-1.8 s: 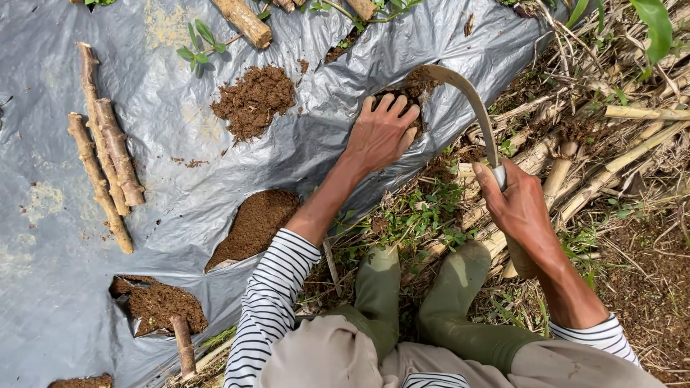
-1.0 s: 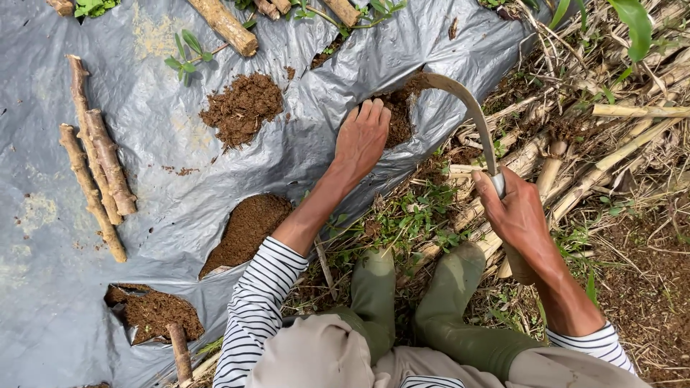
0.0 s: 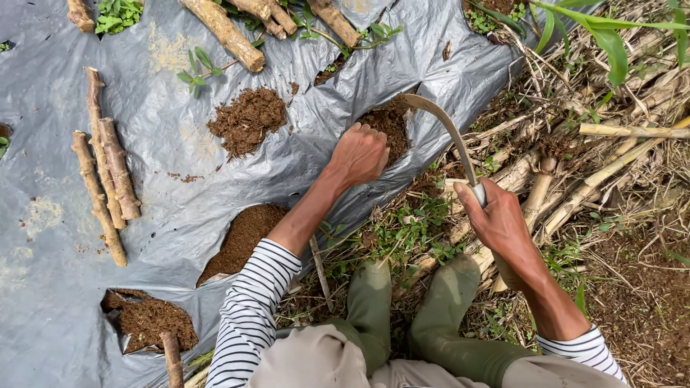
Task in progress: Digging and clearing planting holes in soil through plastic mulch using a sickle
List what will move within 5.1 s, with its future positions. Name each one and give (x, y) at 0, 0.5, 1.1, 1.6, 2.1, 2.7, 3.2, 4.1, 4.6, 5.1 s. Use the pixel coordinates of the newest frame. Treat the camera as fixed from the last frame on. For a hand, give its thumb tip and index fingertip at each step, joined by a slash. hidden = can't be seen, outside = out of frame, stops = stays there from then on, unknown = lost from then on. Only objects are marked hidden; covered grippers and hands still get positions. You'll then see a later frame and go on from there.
curved sickle with wooden handle: (466, 160) (472, 151) (411, 130) (413, 134) (471, 161) (478, 165) (494, 172) (468, 179) (478, 176) (448, 170)
left hand: (387, 154)/(376, 148) (399, 141)/(387, 141) (253, 83)/(250, 78) (257, 93)/(253, 77) (363, 139)/(366, 134) (389, 137)/(389, 139) (388, 141)/(387, 145) (376, 151)/(377, 147) (388, 144)/(382, 138) (382, 144)/(378, 149)
right hand: (458, 199)/(469, 208) (463, 189)/(471, 203) (407, 169)/(417, 185) (407, 172)/(419, 189) (469, 201)/(484, 214) (472, 199)/(486, 214) (484, 208)/(497, 219) (459, 214)/(467, 225) (468, 209)/(477, 224) (447, 202)/(454, 211)

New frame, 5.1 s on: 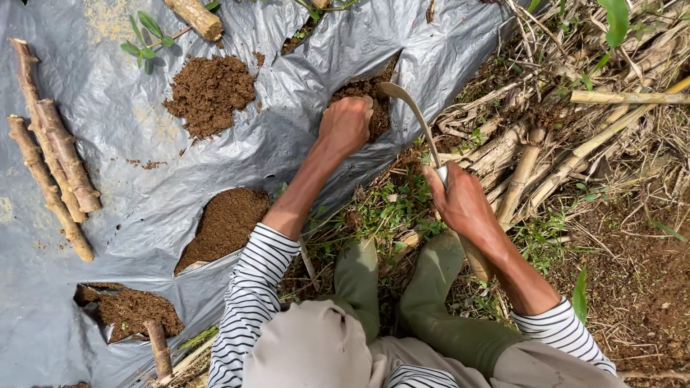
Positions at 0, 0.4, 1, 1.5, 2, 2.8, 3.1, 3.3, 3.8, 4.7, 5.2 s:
curved sickle with wooden handle: (432, 145) (434, 154) (427, 158) (422, 168) (493, 150) (403, 139) (400, 136) (410, 147) (403, 164) (410, 161) (444, 164)
left hand: (364, 117)/(360, 123) (365, 117)/(365, 121) (368, 122)/(366, 132) (332, 117)/(330, 130) (380, 158)/(405, 137) (332, 125)/(330, 113) (323, 125)/(329, 108) (323, 127)/(328, 109) (318, 127)/(324, 112) (321, 130)/(322, 112) (323, 130)/(321, 110)
right hand: (431, 179)/(439, 188) (433, 192)/(441, 196) (429, 195)/(436, 197) (421, 204)/(430, 208) (473, 184)/(483, 205) (409, 164)/(424, 169) (408, 157)/(425, 164) (424, 174)/(442, 178) (413, 188)/(428, 192) (429, 176)/(441, 175) (479, 180)/(492, 191)

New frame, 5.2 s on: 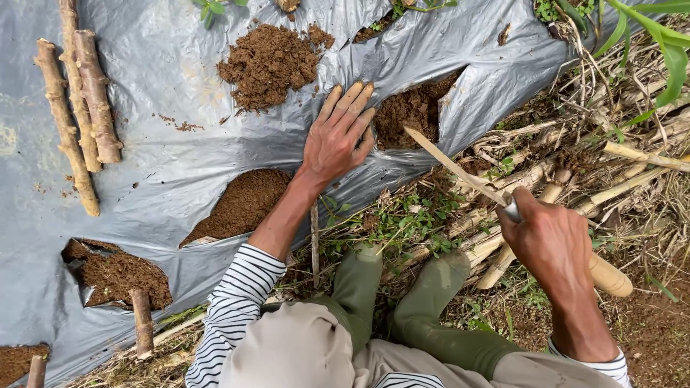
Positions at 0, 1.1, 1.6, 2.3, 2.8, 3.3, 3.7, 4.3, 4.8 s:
curved sickle with wooden handle: (480, 186) (493, 167) (495, 167) (496, 166) (497, 170) (500, 167) (462, 163) (451, 170) (439, 164)
left hand: (370, 127)/(375, 107) (376, 127)/(374, 115) (417, 135)/(433, 123) (407, 113)/(405, 109) (391, 111)/(394, 113) (434, 170)/(429, 168) (376, 134)/(379, 125) (379, 139)/(370, 138) (382, 139)/(372, 137)
right hand: (513, 209)/(524, 221) (473, 200)/(483, 219) (478, 204)/(486, 218) (482, 200)/(491, 214) (485, 203)/(495, 216) (486, 204)/(497, 213) (456, 199)/(459, 205) (454, 204)/(460, 202) (440, 196)/(449, 191)

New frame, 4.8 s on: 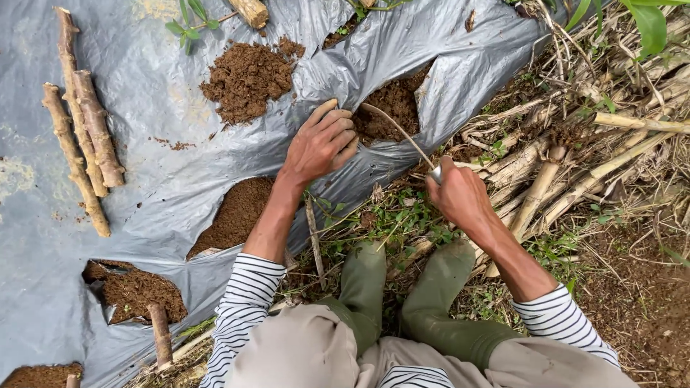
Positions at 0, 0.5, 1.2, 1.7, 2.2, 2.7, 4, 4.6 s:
curved sickle with wooden handle: (424, 154) (445, 142) (429, 154) (415, 164) (454, 171) (428, 164) (524, 164) (492, 132)
left hand: (363, 136)/(353, 135) (362, 137)/(354, 138) (360, 137)/(351, 139) (363, 136)/(350, 140) (360, 138)/(350, 139) (360, 135)/(349, 138) (399, 105)/(406, 103) (397, 114)/(408, 101)
right hand: (428, 185)/(437, 180) (444, 180)/(452, 171) (440, 188)/(444, 179) (429, 191)/(434, 185) (464, 204)/(473, 201) (442, 189)/(450, 186) (507, 197)/(505, 212) (479, 166)/(482, 179)

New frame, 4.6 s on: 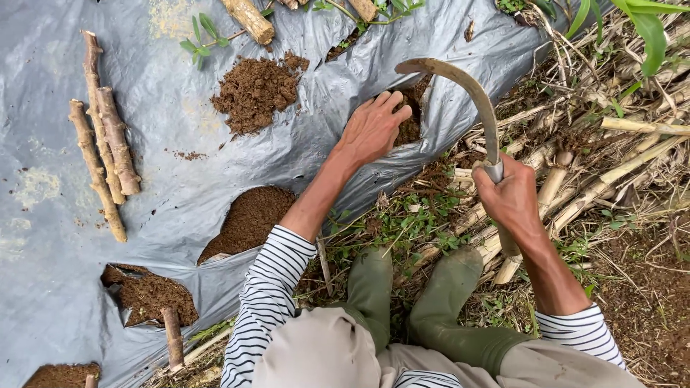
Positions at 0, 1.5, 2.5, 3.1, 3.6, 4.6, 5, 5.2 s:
curved sickle with wooden handle: (492, 138) (461, 93) (433, 98) (451, 141) (460, 149) (460, 154) (453, 151) (452, 150)
left hand: (399, 122)/(410, 109) (406, 102)/(389, 106) (332, 71)/(316, 31) (372, 132)/(371, 113) (372, 141)/(369, 123) (385, 110)/(386, 118) (387, 111)/(386, 121) (390, 113)/(388, 122)
right hand: (480, 171)/(483, 184) (430, 130)/(446, 157) (410, 135)/(433, 155) (449, 165)/(464, 173) (456, 183)/(471, 187) (452, 183)/(455, 193) (446, 175)/(449, 189) (448, 179)/(448, 194)

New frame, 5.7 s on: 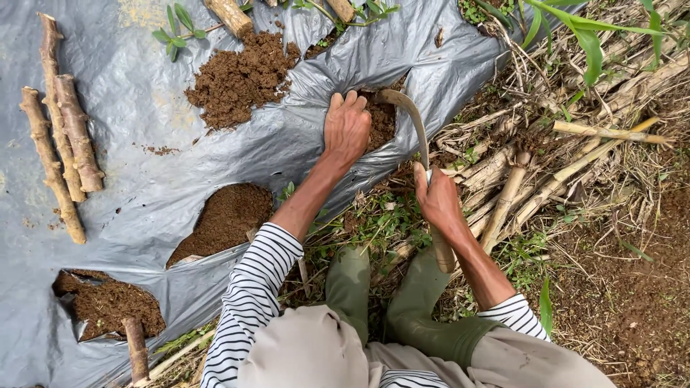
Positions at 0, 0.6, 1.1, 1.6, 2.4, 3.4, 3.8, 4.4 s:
curved sickle with wooden handle: (424, 148) (421, 162) (429, 157) (425, 164) (399, 173) (407, 157) (426, 162) (431, 159)
left hand: (362, 115)/(361, 125) (364, 119)/(363, 124) (374, 124)/(363, 123) (357, 137)/(360, 136) (339, 147)/(337, 136) (337, 138)/(332, 137) (342, 139)/(337, 132) (333, 136)/(338, 124)
right hand: (420, 172)/(419, 187) (419, 185)/(421, 202) (425, 181)/(430, 193) (423, 193)/(427, 204) (411, 190)/(419, 192) (408, 184)/(412, 180) (429, 181)/(444, 194) (433, 171)/(461, 176)

